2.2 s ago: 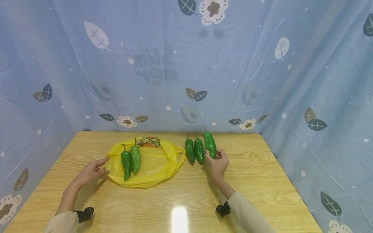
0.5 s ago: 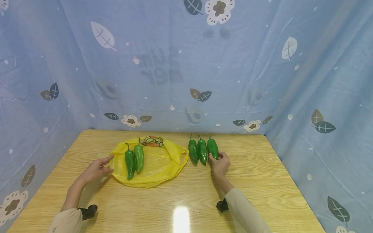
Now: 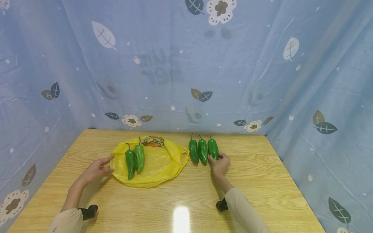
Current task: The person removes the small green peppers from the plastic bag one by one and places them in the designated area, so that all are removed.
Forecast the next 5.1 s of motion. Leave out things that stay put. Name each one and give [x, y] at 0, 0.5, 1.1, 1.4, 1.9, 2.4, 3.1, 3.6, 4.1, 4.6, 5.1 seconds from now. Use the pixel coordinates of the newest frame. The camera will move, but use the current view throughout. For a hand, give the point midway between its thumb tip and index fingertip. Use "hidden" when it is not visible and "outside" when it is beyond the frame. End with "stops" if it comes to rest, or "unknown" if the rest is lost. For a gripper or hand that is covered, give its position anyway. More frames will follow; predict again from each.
right hand: [215, 157] [215, 156] [220, 149] [215, 146] [199, 150] [186, 152] [157, 156] [146, 157] [140, 166] [140, 166] [143, 162]

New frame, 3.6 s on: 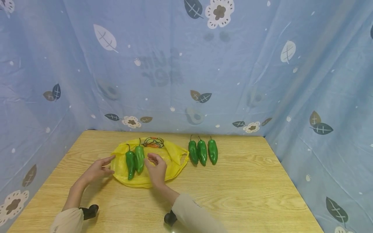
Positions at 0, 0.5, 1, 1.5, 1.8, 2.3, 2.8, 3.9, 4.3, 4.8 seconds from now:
light green pepper: [139, 159] [139, 159] [139, 157] [142, 156] [142, 156] [143, 156] [146, 155] [159, 151] [168, 148] [184, 145]
right hand: [146, 157] [140, 166] [140, 167] [143, 162] [143, 163] [143, 162] [146, 160] [161, 159] [170, 156] [187, 152]

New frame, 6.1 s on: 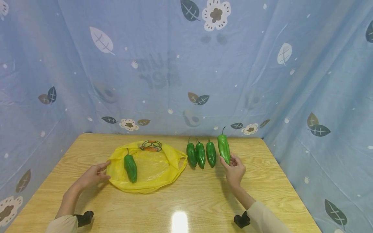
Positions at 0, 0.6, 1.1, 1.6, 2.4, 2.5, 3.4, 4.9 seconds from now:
light green pepper: [224, 148] [223, 151] [221, 152] [221, 153] [219, 153] stops
right hand: [226, 156] [226, 159] [225, 159] [224, 159] [222, 160] [222, 159] [221, 159] [220, 161]

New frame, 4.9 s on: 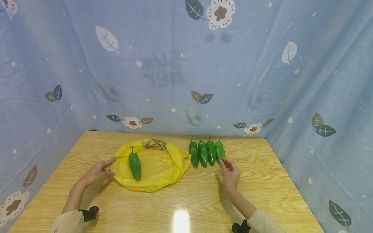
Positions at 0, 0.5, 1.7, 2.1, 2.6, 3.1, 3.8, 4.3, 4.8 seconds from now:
right hand: [223, 160] [211, 163] [175, 165] [167, 161] [155, 158] [145, 159] [139, 164] [137, 166] [136, 168]

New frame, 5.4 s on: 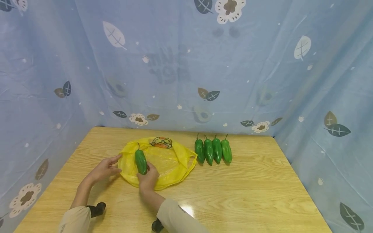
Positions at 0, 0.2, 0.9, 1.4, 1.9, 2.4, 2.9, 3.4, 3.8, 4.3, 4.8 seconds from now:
large dark green pepper: [140, 162] [141, 162] [144, 159] [144, 161] [146, 160] [155, 158] [160, 157] [164, 152] [170, 152] [175, 153] [182, 153]
right hand: [141, 168] [143, 167] [145, 164] [143, 167] [146, 167] [155, 165] [160, 163] [165, 160] [171, 159] [176, 160] [183, 161]

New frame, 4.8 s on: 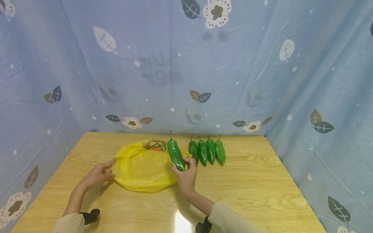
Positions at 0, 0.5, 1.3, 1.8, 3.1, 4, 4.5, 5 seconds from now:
large dark green pepper: [176, 155] [183, 154] [197, 153] [199, 155] [215, 157] [233, 157] [239, 156] [238, 155]
right hand: [177, 162] [184, 161] [199, 161] [202, 162] [219, 164] [235, 164] [241, 163] [240, 162]

